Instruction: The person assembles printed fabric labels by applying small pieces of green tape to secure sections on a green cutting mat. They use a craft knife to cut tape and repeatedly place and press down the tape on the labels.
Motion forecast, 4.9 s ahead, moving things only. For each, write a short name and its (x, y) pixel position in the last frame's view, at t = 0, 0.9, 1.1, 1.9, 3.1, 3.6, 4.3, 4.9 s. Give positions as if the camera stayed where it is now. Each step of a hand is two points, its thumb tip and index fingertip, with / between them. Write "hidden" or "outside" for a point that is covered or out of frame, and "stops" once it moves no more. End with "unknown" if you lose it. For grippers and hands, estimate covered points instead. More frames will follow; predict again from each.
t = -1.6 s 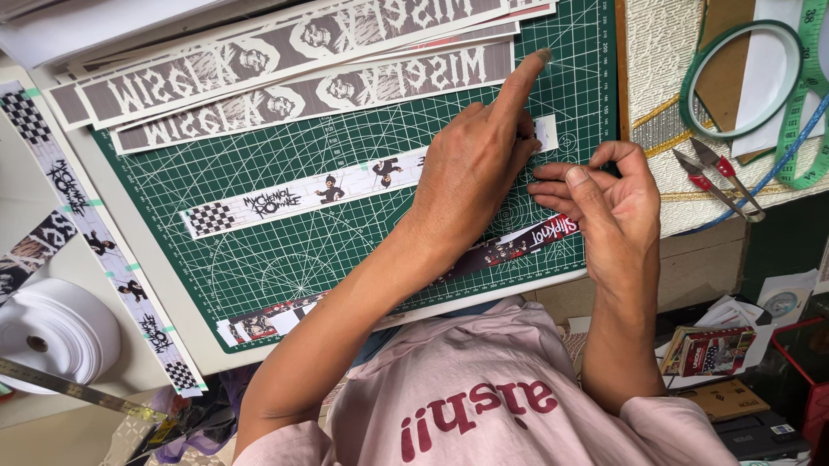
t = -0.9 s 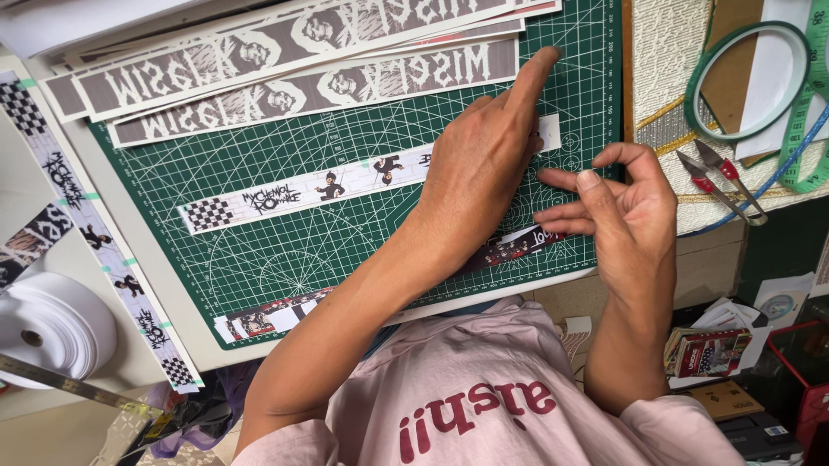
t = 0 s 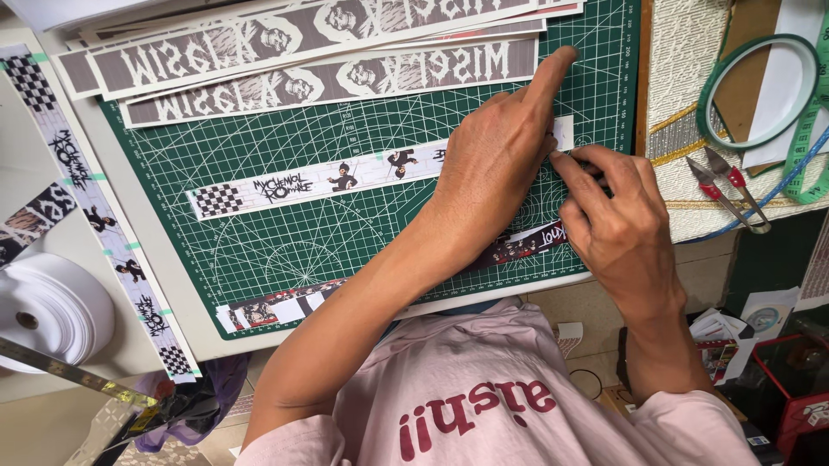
small piece of green tape: (552, 154) (551, 154) (550, 157) (552, 157) (570, 136) stops
small piece of green tape: hidden hidden hidden hidden hidden (424, 230) (450, 239) (450, 245)
small piece of green tape: (570, 53) (571, 52) (569, 55) (572, 59) (550, 222) (403, 230) (423, 252) (430, 249)
left hand: (541, 134)/(561, 45) (543, 136)/(564, 46) (541, 136)/(561, 46) (543, 137)/(565, 46) (537, 271)/(541, 217) (447, 289)/(400, 230) (441, 283)/(417, 260) (438, 275)/(426, 256)
right hand: (574, 193)/(556, 156) (575, 193)/(555, 158) (574, 193)/(553, 158) (577, 191)/(555, 157) (588, 184)/(575, 147) (551, 202)/(548, 183) (462, 241)/(488, 202) (460, 246)/(493, 212)

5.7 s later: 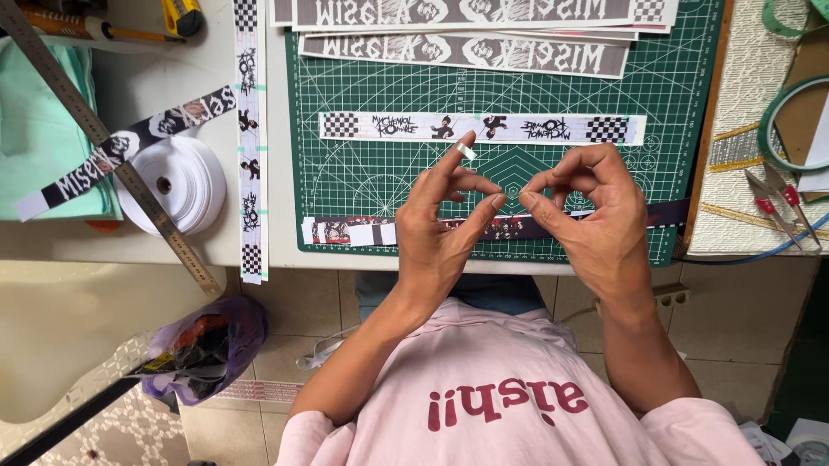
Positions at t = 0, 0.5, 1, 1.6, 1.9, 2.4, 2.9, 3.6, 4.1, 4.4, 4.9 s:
small piece of green tape: (518, 195) (519, 193) (516, 199) (492, 112) (482, 114) (483, 125) (482, 128) stops
small piece of green tape: (466, 151) (448, 142) (462, 148) (447, 189) (449, 180) (446, 178) (445, 177) (445, 178) (446, 182) (448, 187) hidden
left hand: (505, 200)/(469, 131) (491, 191)/(449, 125) (503, 206)/(458, 129) (468, 199)/(463, 188) (469, 197)/(463, 179) (463, 192)/(461, 176) (461, 191)/(462, 178) (459, 193)/(463, 178) (459, 195)/(463, 181) (459, 200)/(463, 188) (459, 110)/(445, 95)
right hand: (526, 195)/(559, 173) (525, 194)/(555, 171) (522, 199)/(546, 175) (499, 107)/(504, 94) (480, 110)/(487, 95) (480, 118)/(487, 99) (480, 116)/(488, 96) (478, 119)/(488, 85) (476, 118)/(482, 82) stops

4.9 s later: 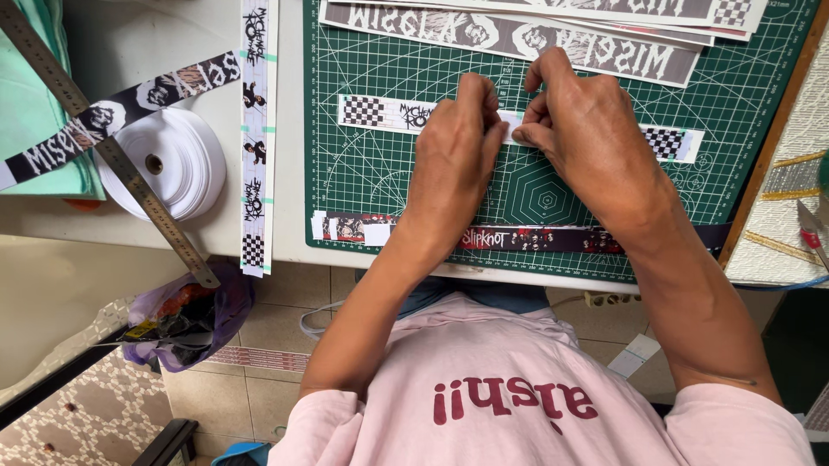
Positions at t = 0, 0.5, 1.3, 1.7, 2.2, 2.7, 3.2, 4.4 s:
right hand: (513, 125)/(528, 87) (513, 130)/(526, 93) (513, 135)/(524, 100) (513, 133)/(525, 101) (513, 134)/(527, 100) (514, 133)/(528, 100) (513, 134)/(527, 104) (520, 135)/(534, 107)

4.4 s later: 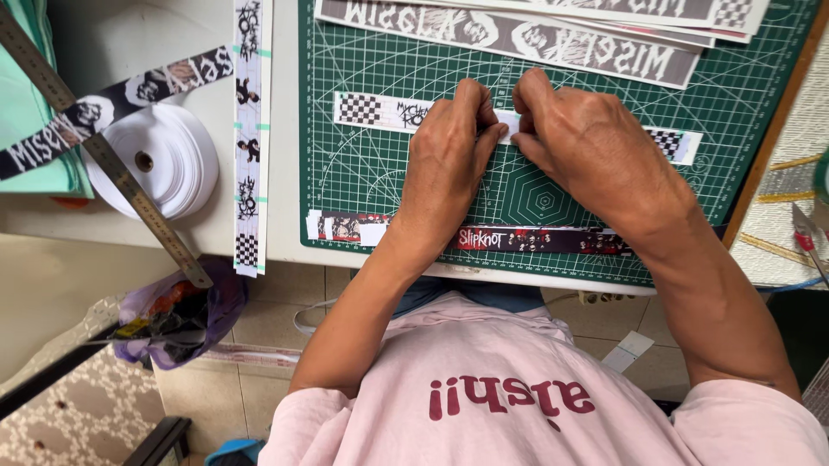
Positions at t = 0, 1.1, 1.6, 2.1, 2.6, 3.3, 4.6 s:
small piece of green tape: (513, 141) (499, 165) (499, 165) (499, 165) (499, 165) hidden hidden
small piece of green tape: hidden (426, 179) (442, 179) (488, 205) (470, 209) (378, 107) (338, 103)
left hand: (504, 127)/(488, 114) (458, 226)/(419, 179) (460, 227)/(436, 185) (426, 193)/(409, 165) (447, 226)/(441, 209) (316, 176)/(339, 156) (309, 162)/(347, 134)
right hand: (518, 137)/(533, 110) (506, 191)/(516, 164) (475, 198)/(499, 149) (493, 207)/(528, 179) (476, 208)/(509, 178) (378, 107)/(377, 82) (336, 96)/(336, 75)

